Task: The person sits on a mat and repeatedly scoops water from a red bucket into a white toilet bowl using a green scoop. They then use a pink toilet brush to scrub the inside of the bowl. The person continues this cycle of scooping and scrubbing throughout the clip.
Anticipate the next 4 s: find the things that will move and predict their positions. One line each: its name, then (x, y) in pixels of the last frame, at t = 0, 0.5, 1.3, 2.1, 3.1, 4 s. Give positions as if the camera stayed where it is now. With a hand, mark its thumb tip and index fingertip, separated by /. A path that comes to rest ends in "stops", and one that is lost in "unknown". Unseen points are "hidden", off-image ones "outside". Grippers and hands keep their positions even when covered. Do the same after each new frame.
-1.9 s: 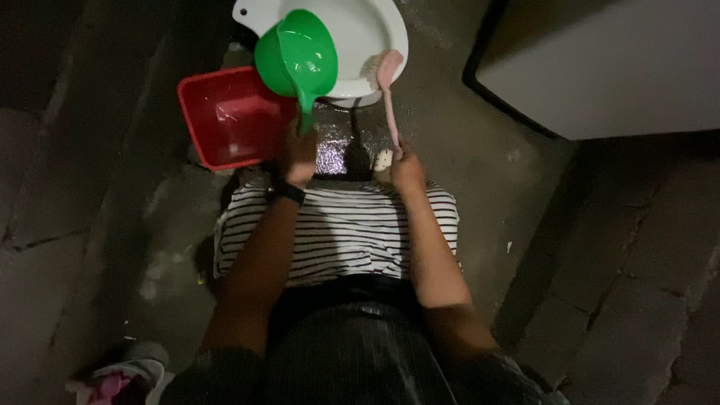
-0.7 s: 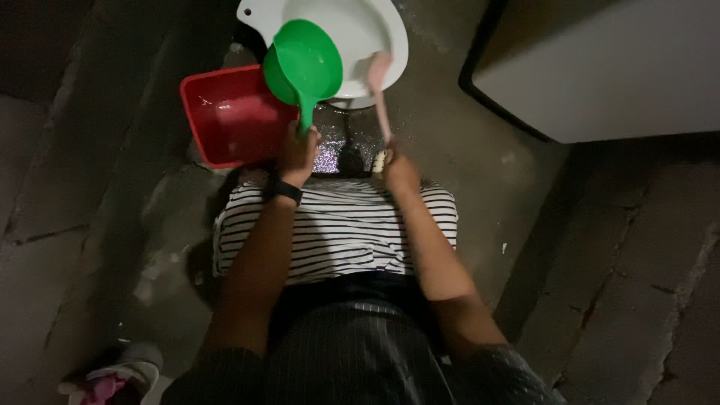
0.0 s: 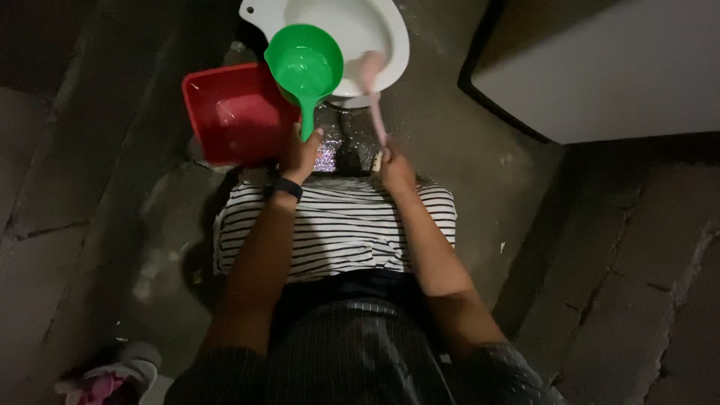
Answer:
green plastic water scoop: (306, 70) (308, 71) (319, 64) (317, 59) (261, 17) (262, 11)
pink toilet brush: (372, 96) (365, 100) (386, 1) (402, 36) (362, 22) (344, 13)
left hand: (320, 131)/(312, 129) (320, 129)/(312, 130) (321, 129)/(313, 128) (316, 125)/(313, 127) (275, 90)/(273, 91) (276, 91)/(274, 93)
right hand: (387, 154)/(388, 142) (384, 154)/(385, 141) (396, 44)/(398, 34) (414, 91)/(417, 77) (378, 63)/(375, 63) (378, 48)/(371, 38)

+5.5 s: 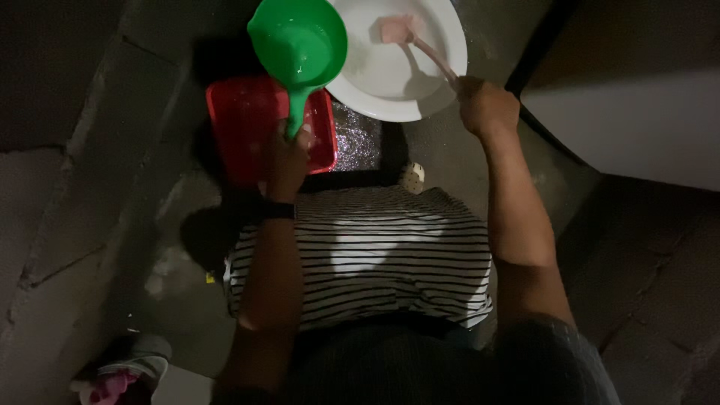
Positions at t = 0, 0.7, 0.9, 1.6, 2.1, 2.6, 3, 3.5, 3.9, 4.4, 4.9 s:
pink toilet brush: (423, 46) (414, 43) (430, 62) (376, 79) (374, 93) (392, 60) (379, 84) (388, 92) (360, 79) (357, 73) (364, 60)
right hand: (460, 92)/(456, 85) (449, 84)/(445, 75) (472, 91)/(458, 78) (403, 92)/(404, 92) (398, 109)/(399, 107) (415, 84)/(423, 77) (398, 108)/(407, 105) (423, 117)/(423, 118) (393, 105)/(383, 106) (378, 114)/(364, 112) (383, 106)/(370, 108)

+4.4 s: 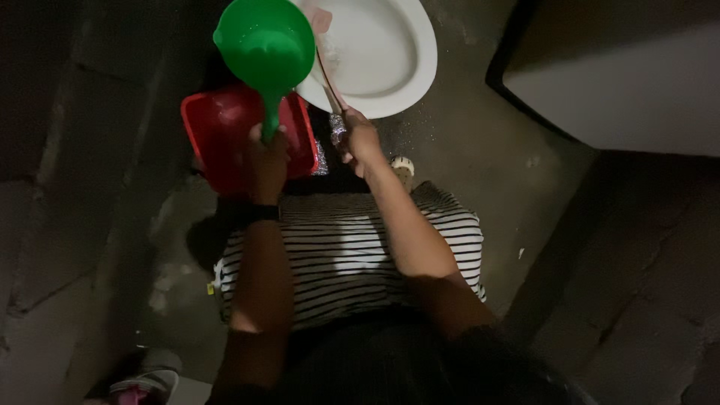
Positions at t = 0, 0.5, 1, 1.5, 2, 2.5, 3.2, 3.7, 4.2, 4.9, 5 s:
green plastic water scoop: (267, 53) (268, 51) (268, 52) (264, 53) (259, 53) (254, 40) (254, 24) (264, 33) (258, 45) (267, 50) (272, 51)
pink toilet brush: (325, 68) (330, 53) (339, 42) (326, 67) (343, 48) (337, 82) (357, 62) (346, 41) (370, 34) (403, 23) (415, 41)
left hand: (283, 128)/(281, 132) (283, 127)/(280, 129) (284, 128)/(280, 131) (281, 127)/(278, 128) (276, 129)/(276, 125) (264, 117)/(264, 117) (258, 52)/(245, 44) (265, 35)/(254, 26) (270, 38)/(262, 36) (279, 114)/(277, 116) (284, 119)/(280, 122)
right hand: (351, 107)/(337, 107) (355, 98)/(343, 102) (362, 86)/(348, 81) (362, 115)/(354, 105) (365, 90)/(350, 90) (372, 122)/(365, 110) (363, 119)/(369, 93) (389, 80)/(382, 64) (394, 40)/(392, 40) (448, 67)/(449, 64) (457, 88)/(455, 81)

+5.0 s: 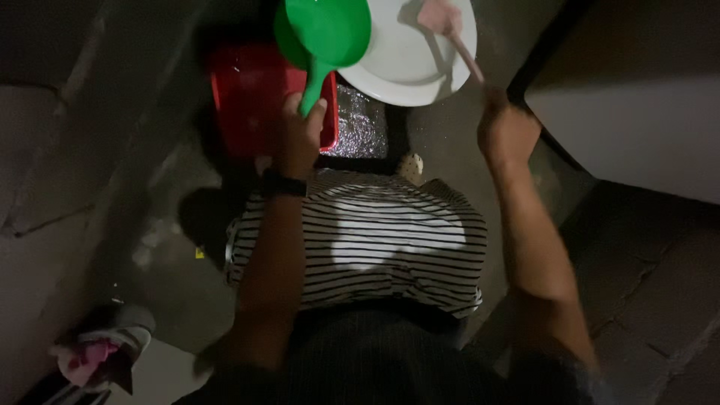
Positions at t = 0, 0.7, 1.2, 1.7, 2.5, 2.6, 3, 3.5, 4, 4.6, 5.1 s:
green plastic water scoop: (323, 32) (321, 32) (321, 37) (327, 34) (324, 35) (325, 36) (323, 33) (309, 34) (299, 31) (299, 27) (295, 26)
pink toilet brush: (460, 47) (430, 28) (456, 48) (485, 48) (473, 38) (461, 29) (458, 30) (422, 56) (371, 52) (370, 41) (373, 37)
left hand: (322, 101)/(315, 104) (319, 100)/(317, 106) (320, 100)/(317, 105) (320, 98)/(316, 96) (322, 100)/(319, 103) (321, 101)/(319, 104) (318, 99)/(312, 100) (309, 100)/(306, 102) (304, 98)/(302, 99) (305, 92)/(301, 101) (300, 94)/(300, 99)
right hand: (493, 100)/(492, 93) (453, 97)/(453, 64) (489, 116)/(484, 78) (518, 122)/(511, 88) (510, 113)/(503, 75) (488, 89)/(479, 53) (492, 91)/(484, 60) (445, 117)/(438, 106) (394, 110)/(382, 102) (385, 94)/(365, 97) (384, 79)/(360, 87)

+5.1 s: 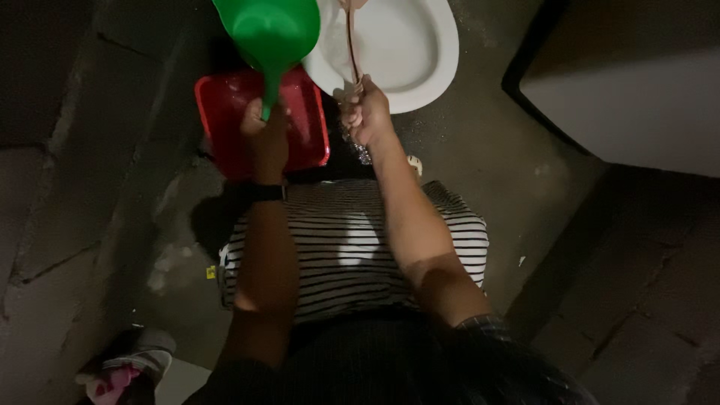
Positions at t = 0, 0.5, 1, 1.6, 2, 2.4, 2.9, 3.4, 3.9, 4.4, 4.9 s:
green plastic water scoop: (269, 32) (280, 31) (276, 26) (282, 31) (278, 24) (283, 27) (281, 32) (280, 32) (278, 29) stops
pink toilet brush: (351, 37) (362, 33) (345, 39) (371, 24) (385, 13) (362, 16) (346, 51) (352, 30) (380, 31) (362, 43) (352, 34)
right hand: (365, 79)/(342, 88) (373, 74)/(342, 79) (367, 88)/(348, 95) (385, 63)/(369, 60) (404, 53)/(398, 55) (370, 59)/(359, 53) (368, 107)/(368, 88) (362, 70)/(351, 61) (370, 75)/(374, 62) (377, 102)/(373, 85) (370, 88)/(366, 70)

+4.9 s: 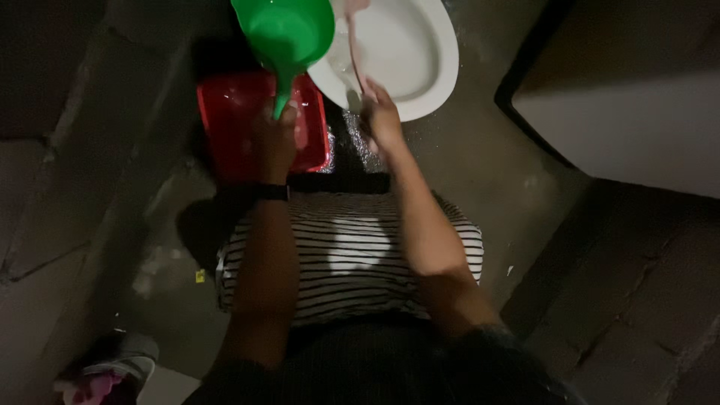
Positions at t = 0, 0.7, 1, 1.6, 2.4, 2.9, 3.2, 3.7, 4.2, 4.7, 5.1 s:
green plastic water scoop: (286, 34) (304, 35) (323, 32) (349, 48) (395, 53) (371, 55) (368, 50) (380, 56) (393, 65) (359, 62) (354, 69)
pink toilet brush: (353, 43) (350, 96) (349, 104) (385, 117) (399, 124) (395, 119) (394, 120) (398, 125) (400, 131) (407, 116) (408, 119)
left hand: (293, 106)/(292, 106) (313, 108)/(312, 106) (325, 105)/(319, 102) (338, 118)/(330, 108) (369, 125)/(366, 118) (354, 124)/(348, 115) (356, 135)/(350, 113) (364, 138)/(360, 117) (370, 146)/(366, 122) (355, 140)/(353, 129) (355, 145)/(350, 136)
right hand: (370, 96)/(366, 79) (382, 147)/(379, 128) (375, 148)/(374, 131) (416, 173)/(412, 159) (422, 164)/(421, 155) (409, 167)/(413, 154) (409, 173)/(411, 165) (409, 177)/(412, 170) (408, 177)/(413, 166) (411, 173)/(408, 167) (415, 173)/(411, 174)

